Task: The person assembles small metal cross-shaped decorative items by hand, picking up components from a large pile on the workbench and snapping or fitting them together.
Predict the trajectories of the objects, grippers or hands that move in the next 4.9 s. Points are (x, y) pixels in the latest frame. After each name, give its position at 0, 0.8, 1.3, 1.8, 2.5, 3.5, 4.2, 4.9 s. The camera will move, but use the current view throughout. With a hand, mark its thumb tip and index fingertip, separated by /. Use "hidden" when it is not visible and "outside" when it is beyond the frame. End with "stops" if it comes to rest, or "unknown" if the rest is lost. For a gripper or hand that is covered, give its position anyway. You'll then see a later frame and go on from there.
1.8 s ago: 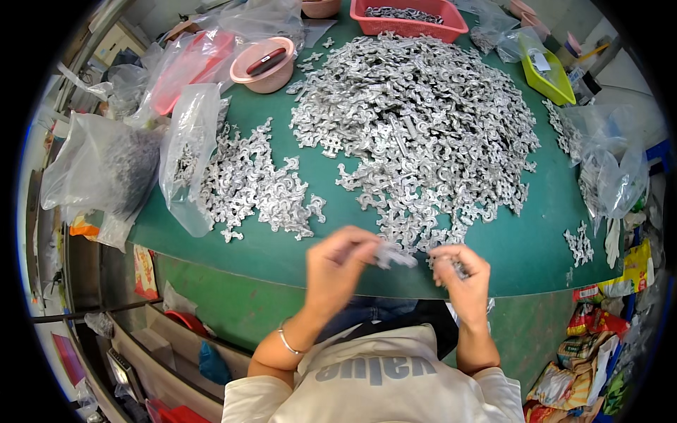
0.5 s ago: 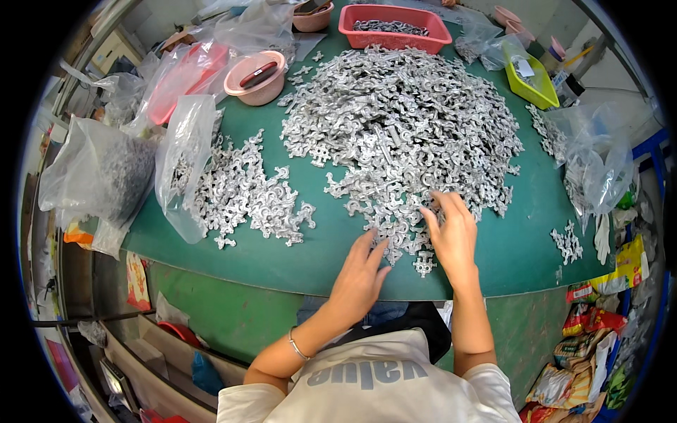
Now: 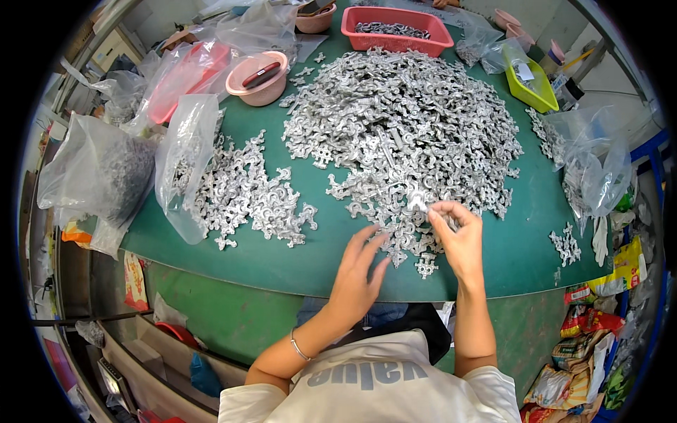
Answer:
silver metal cross piece: (419, 202) (411, 261) (408, 260) (409, 264) (408, 263) hidden hidden hidden
silver metal cross piece: hidden hidden hidden hidden hidden (383, 197) (395, 236) (401, 264)
handful of small metal bits: hidden (452, 268) (433, 283) (449, 274) (428, 283) hidden (432, 258) (440, 277)
left hand: (384, 261)/(387, 236) (391, 256)/(393, 254) (389, 248)/(389, 256) (392, 264)/(396, 248) (393, 271)/(398, 253) (360, 258)/(364, 242) (370, 251)/(372, 229) (382, 272)/(382, 249)
right hand: (434, 214)/(433, 209) (430, 259)/(423, 257) (433, 250)/(421, 256) (429, 266)/(424, 263) (424, 260)/(414, 252) (392, 199)/(398, 196) (408, 245)/(412, 239) (412, 273)/(421, 254)

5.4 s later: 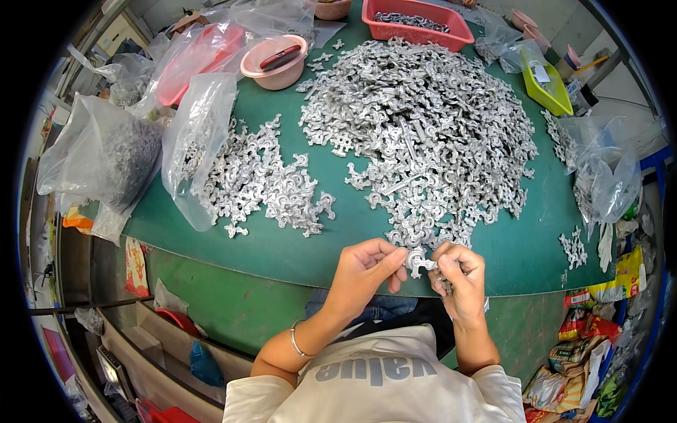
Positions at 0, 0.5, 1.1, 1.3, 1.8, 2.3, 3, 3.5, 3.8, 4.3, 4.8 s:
silver metal cross piece: (419, 261) (421, 263) (426, 258) (428, 253) (433, 260) (464, 263) (512, 263) (510, 265) (502, 266) (473, 281) (496, 260)
handful of small metal bits: (446, 281) (447, 284) (450, 286) (449, 285) (467, 274) (499, 284) (526, 292) (520, 290) (516, 288) (506, 294) (520, 292)
left hand: (400, 252)/(402, 261) (404, 254)/(405, 261) (406, 256)/(410, 257) (406, 257)/(411, 247) (414, 265)/(419, 251) (448, 270)/(452, 257) (454, 268)/(462, 255) (455, 270)/(461, 259) (453, 271)/(460, 259) (469, 278)/(472, 267) (461, 270)/(473, 250)
right hand: (440, 259)/(441, 271) (443, 262)/(444, 273) (444, 261)/(443, 269) (445, 260)/(438, 255) (445, 267)/(444, 254) (483, 261)/(479, 260) (515, 287)/(517, 279) (513, 282)/(520, 275) (506, 278)/(511, 273) (488, 288)/(491, 278) (510, 284)/(514, 278)

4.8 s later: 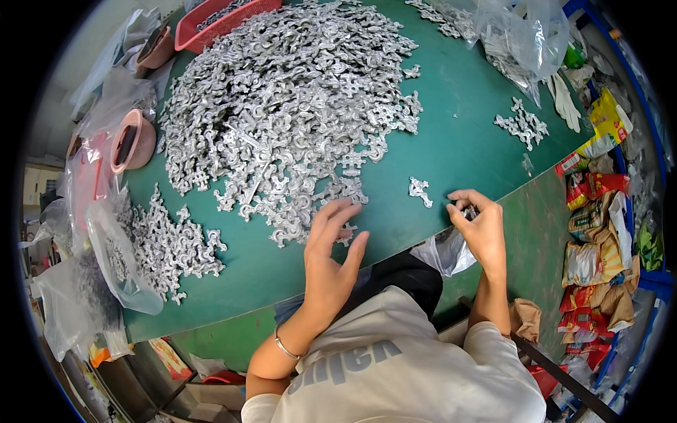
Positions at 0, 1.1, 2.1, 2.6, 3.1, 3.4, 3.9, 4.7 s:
silver metal cross piece: (420, 191) (383, 245) (378, 258) (386, 260) (391, 257) (388, 257) (346, 248) hidden
handful of small metal bits: (469, 213) (429, 241) (418, 262) (424, 264) (430, 270) (423, 276) (400, 271) (408, 210)
left hand: (361, 235)/(359, 207) (354, 252)/(361, 234) (339, 257)/(349, 261) (344, 257)/(353, 265) (350, 262)/(359, 258) (351, 266)/(359, 255) (314, 257)/(315, 248) (242, 276)/(239, 262)
right hand: (451, 210)/(454, 200) (400, 248)/(400, 237) (396, 258)/(400, 264) (397, 259)/(407, 263) (402, 264)/(412, 268) (395, 272)/(405, 276) (374, 268)/(379, 267) (385, 207)/(385, 198)

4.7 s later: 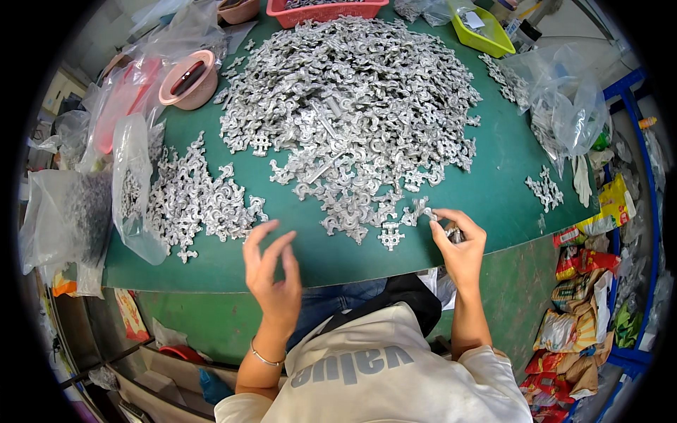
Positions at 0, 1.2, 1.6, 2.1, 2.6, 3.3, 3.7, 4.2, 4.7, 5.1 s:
silver metal cross piece: (423, 208) (401, 263) (303, 234) hidden hidden hidden hidden hidden hidden hidden
silver metal cross piece: hidden (412, 216) (412, 216) (417, 222) (396, 257) (404, 263) (414, 269) (425, 276) stops
handful of small metal bits: (453, 233) (434, 272) (457, 235) (448, 230) (428, 274) (444, 275) (451, 284) (454, 301) stops
left hand: (286, 250)/(292, 235) (382, 252)/(384, 264) (282, 229)/(286, 233) (285, 234)/(281, 220) (381, 270)/(385, 245) (389, 267)/(397, 247) (398, 270)/(411, 248) (410, 272)/(426, 254) (414, 273)/(428, 257) (416, 275)/(429, 260)
right hand: (434, 225)/(437, 217) (423, 260)/(425, 266) (436, 230)/(439, 213) (432, 225)/(435, 220) (420, 246)/(421, 250) (423, 275)/(427, 268) (426, 287)/(436, 278) (425, 309)/(443, 292) stops

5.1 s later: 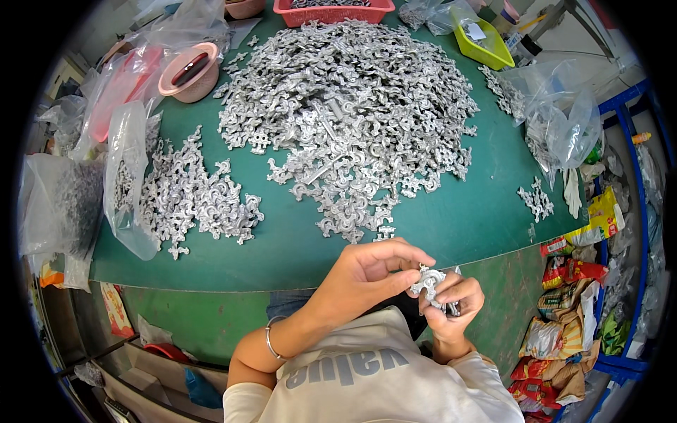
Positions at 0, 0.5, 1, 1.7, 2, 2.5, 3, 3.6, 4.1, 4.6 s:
silver metal cross piece: hidden hidden hidden hidden hidden (395, 235) (390, 262) (396, 261) (402, 275) (404, 276)
handful of small metal bits: (452, 308) (452, 307) (454, 300) (412, 239) (416, 245) (424, 255) (425, 256) (430, 269) (428, 277) (427, 276)
left hand: (415, 278)/(428, 264) (414, 276)/(427, 263) (413, 275)/(422, 262) (310, 221)/(306, 208) (315, 233)/(313, 215) (368, 256)/(368, 224) (369, 263)/(378, 247) (374, 276)/(376, 260) (386, 302)/(381, 287) (387, 307)/(383, 291)
right hand: (417, 309)/(440, 299) (418, 308)/(441, 297) (431, 301)/(445, 291) (397, 231)/(402, 214) (397, 215)/(393, 205) (407, 235)/(405, 234) (401, 251)/(397, 246) (416, 261)/(406, 248) (420, 266)/(405, 256) (419, 265)/(403, 257)

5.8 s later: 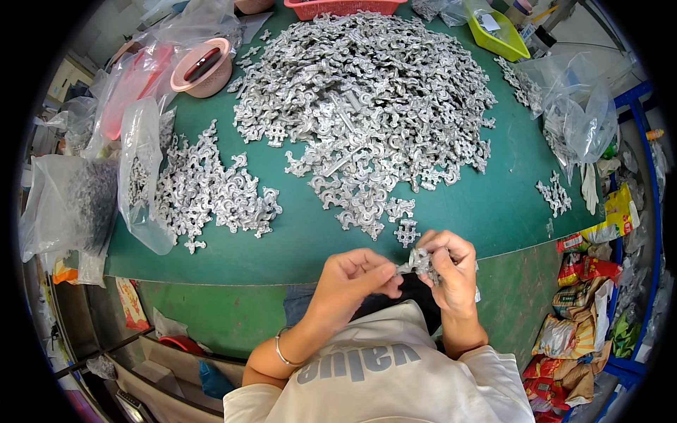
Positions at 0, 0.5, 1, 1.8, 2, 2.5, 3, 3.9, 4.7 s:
silver metal cross piece: (417, 262) (423, 268) (405, 248) hidden hidden hidden hidden hidden hidden
silver metal cross piece: hidden hidden hidden (413, 211) (402, 237) (400, 254) (399, 260) hidden hidden
handful of small metal bits: (435, 272) (441, 277) (437, 256) (445, 234) (438, 254) (443, 279) (443, 284) hidden (452, 246)
left hand: (389, 270)/(392, 271) (404, 296)/(402, 285) (387, 272)/(387, 264) (364, 245)/(364, 224) (386, 249)/(388, 223) (384, 254)/(388, 239) (384, 266)/(386, 243) (257, 229)/(252, 210) (389, 261)/(393, 247)
right hand: (436, 250)/(424, 254) (443, 254)/(426, 249) (431, 235)/(421, 229) (429, 216)/(426, 221) (420, 239)/(415, 244) (412, 264)/(415, 253) (413, 270)/(417, 257) (454, 183)/(461, 171) (425, 250)/(425, 239)

